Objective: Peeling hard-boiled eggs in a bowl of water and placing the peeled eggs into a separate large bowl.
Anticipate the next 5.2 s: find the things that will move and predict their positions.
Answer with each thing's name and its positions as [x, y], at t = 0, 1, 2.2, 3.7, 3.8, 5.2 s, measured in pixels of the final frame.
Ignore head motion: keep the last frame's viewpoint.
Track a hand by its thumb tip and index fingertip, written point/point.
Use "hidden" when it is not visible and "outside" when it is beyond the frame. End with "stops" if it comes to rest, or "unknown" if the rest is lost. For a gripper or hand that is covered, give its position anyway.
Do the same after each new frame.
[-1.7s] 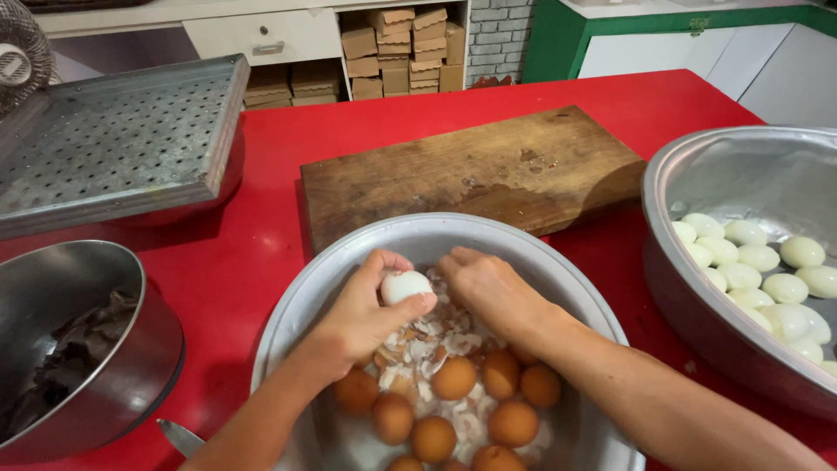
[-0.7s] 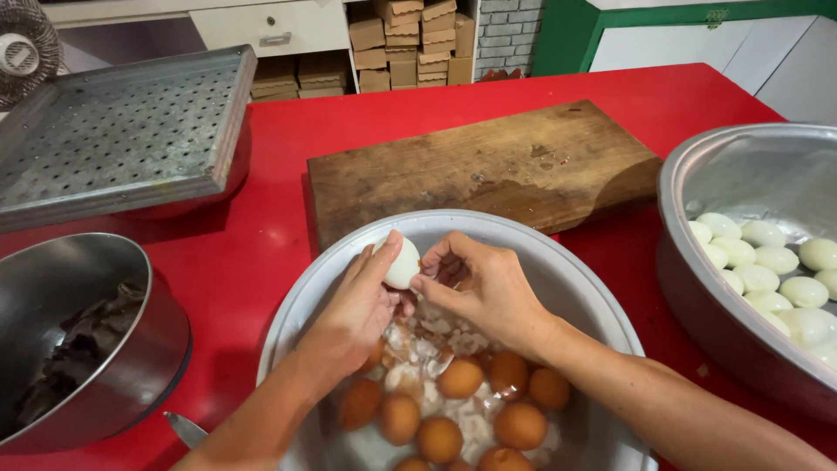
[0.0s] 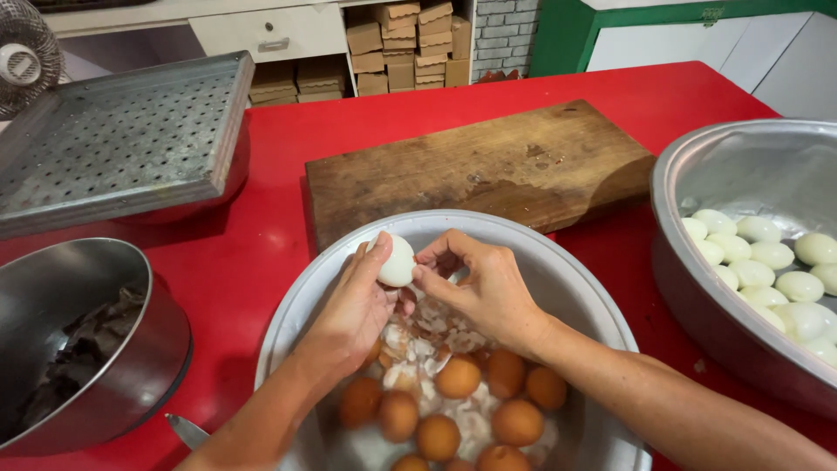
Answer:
mostly peeled white hard-boiled egg: [395, 260] [399, 269] [388, 263] [394, 274] [397, 274] [401, 277]
left hand: [388, 231]/[396, 251] [395, 240]/[419, 260] [388, 235]/[405, 262] [394, 262]/[409, 249] [394, 265]/[408, 248] [409, 290]/[414, 273]
right hand: [418, 273]/[423, 266] [427, 263]/[424, 256] [419, 255]/[420, 261] [410, 270]/[412, 255] [414, 263]/[414, 253] [423, 277]/[417, 263]

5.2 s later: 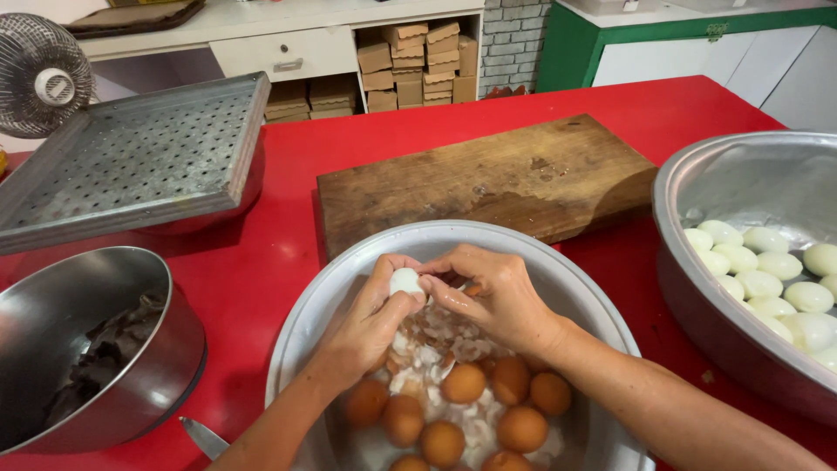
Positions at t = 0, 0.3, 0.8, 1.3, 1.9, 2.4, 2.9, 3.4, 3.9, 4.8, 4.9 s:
left hand: [414, 298]/[419, 282] [411, 297]/[422, 279] [396, 269]/[408, 258] [410, 292]/[406, 255] [422, 310]/[416, 265] [427, 313]/[414, 269] [427, 316]/[416, 271] [437, 310]/[421, 266] [425, 309]/[416, 263] [410, 277]/[407, 263] [411, 279]/[410, 265]
right hand: [427, 285]/[422, 272] [433, 278]/[427, 271] [449, 308]/[444, 303] [427, 278]/[410, 284] [420, 296]/[421, 273] [429, 281]/[431, 275] [425, 289]/[430, 283] [448, 263]/[448, 260] [446, 258]/[448, 256] [447, 286]/[442, 280] [449, 324]/[462, 319]

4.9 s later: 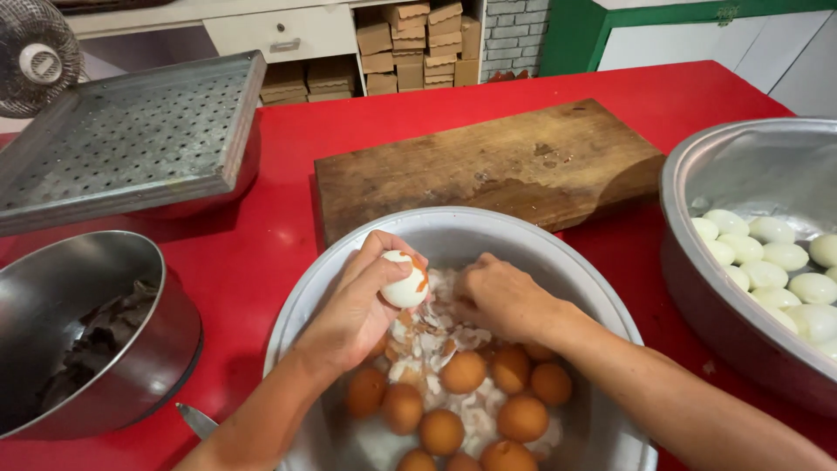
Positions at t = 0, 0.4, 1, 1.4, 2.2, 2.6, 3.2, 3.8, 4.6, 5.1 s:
mostly peeled white hard-boiled egg: [403, 279] [405, 282] [406, 281] [409, 287] [414, 313] [409, 280] [413, 284] [407, 272] [400, 258] [406, 261]
left hand: [411, 266]/[410, 251] [416, 287]/[408, 260] [419, 302]/[413, 263] [420, 314]/[415, 271] [424, 333]/[421, 301] [435, 294]/[429, 263] [434, 301]/[424, 264] [429, 285]/[425, 261] [420, 257]/[414, 244] [424, 255]/[417, 247]
right hand: [449, 311]/[461, 306] [419, 272]/[422, 260] [449, 245]/[442, 242] [426, 275]/[428, 272] [454, 312]/[476, 307] [433, 267]/[428, 264] [430, 279]/[441, 277] [449, 267]/[456, 261] [423, 270]/[431, 262] [434, 259]/[447, 269]

